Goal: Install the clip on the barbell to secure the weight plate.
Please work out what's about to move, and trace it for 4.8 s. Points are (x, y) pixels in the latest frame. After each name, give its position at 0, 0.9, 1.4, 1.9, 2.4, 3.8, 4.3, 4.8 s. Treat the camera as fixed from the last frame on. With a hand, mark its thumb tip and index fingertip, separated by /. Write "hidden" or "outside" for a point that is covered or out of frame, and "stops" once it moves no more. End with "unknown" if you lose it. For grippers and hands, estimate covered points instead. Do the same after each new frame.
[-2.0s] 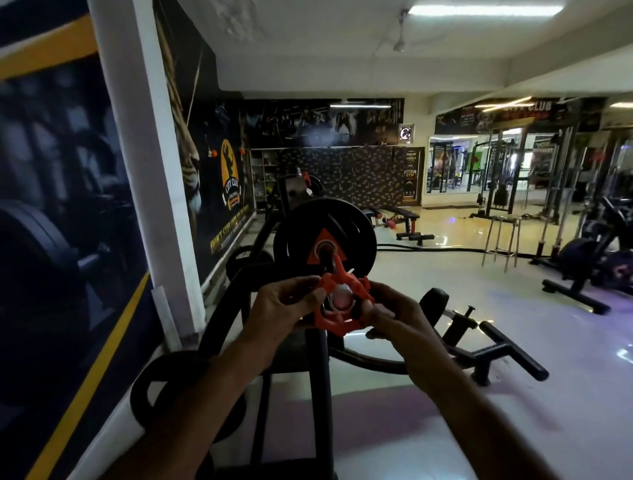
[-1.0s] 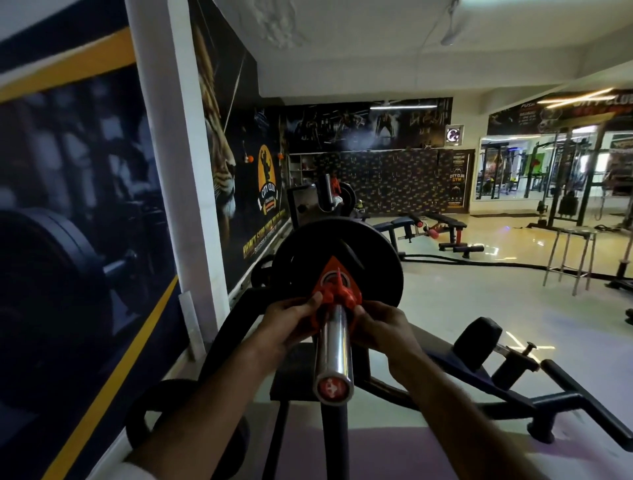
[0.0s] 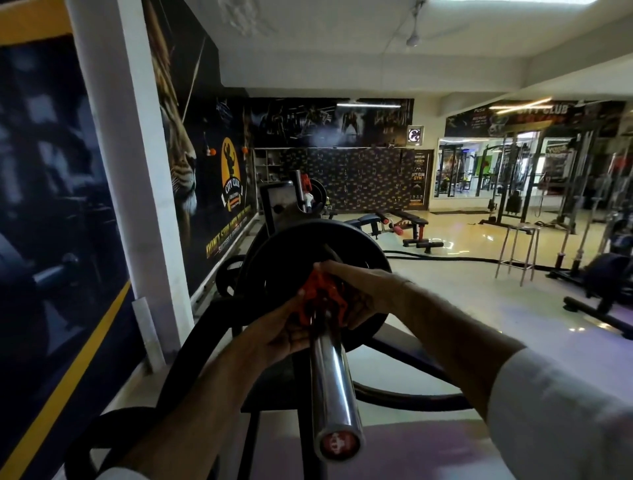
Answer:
red barbell collar clip: (321, 300) (324, 294) (325, 296) (330, 301) (384, 315) hidden hidden hidden
left hand: (308, 295)/(315, 305) (317, 288)/(315, 295) (319, 289)/(319, 298) (321, 278)/(312, 291) (519, 302)/(481, 262) outside outside (595, 250)/(581, 248)
right hand: (318, 270)/(336, 291) (334, 269)/(341, 292) (344, 291)/(344, 300) (360, 279)/(354, 292) (581, 291)/(557, 275) outside outside (616, 247)/(609, 246)

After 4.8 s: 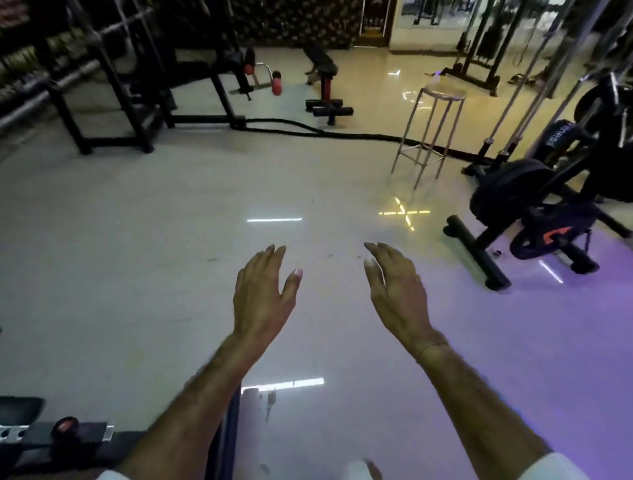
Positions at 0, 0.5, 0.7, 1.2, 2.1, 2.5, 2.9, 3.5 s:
left hand: (296, 271)/(280, 248) (218, 168)/(202, 162) (185, 137)/(170, 133) (109, 95)/(92, 94) outside outside outside outside
right hand: (370, 261)/(368, 246) (257, 154)/(253, 150) (219, 122)/(215, 120) (131, 79)/(126, 82) outside outside outside outside

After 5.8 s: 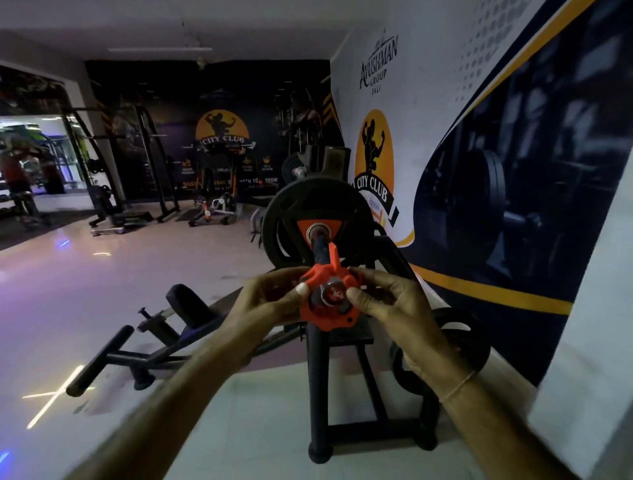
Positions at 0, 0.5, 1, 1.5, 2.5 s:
red barbell collar clip: (331, 294) (337, 287) (321, 244) stops
left hand: (311, 289)/(321, 275) (313, 282)/(313, 266) (315, 236)/(312, 248) (314, 227)/(316, 245) (314, 227)/(317, 247)
right hand: (349, 292)/(349, 270) (352, 285)/(353, 265) (336, 244)/(333, 241) (331, 213)/(333, 236) (330, 214)/(335, 234)

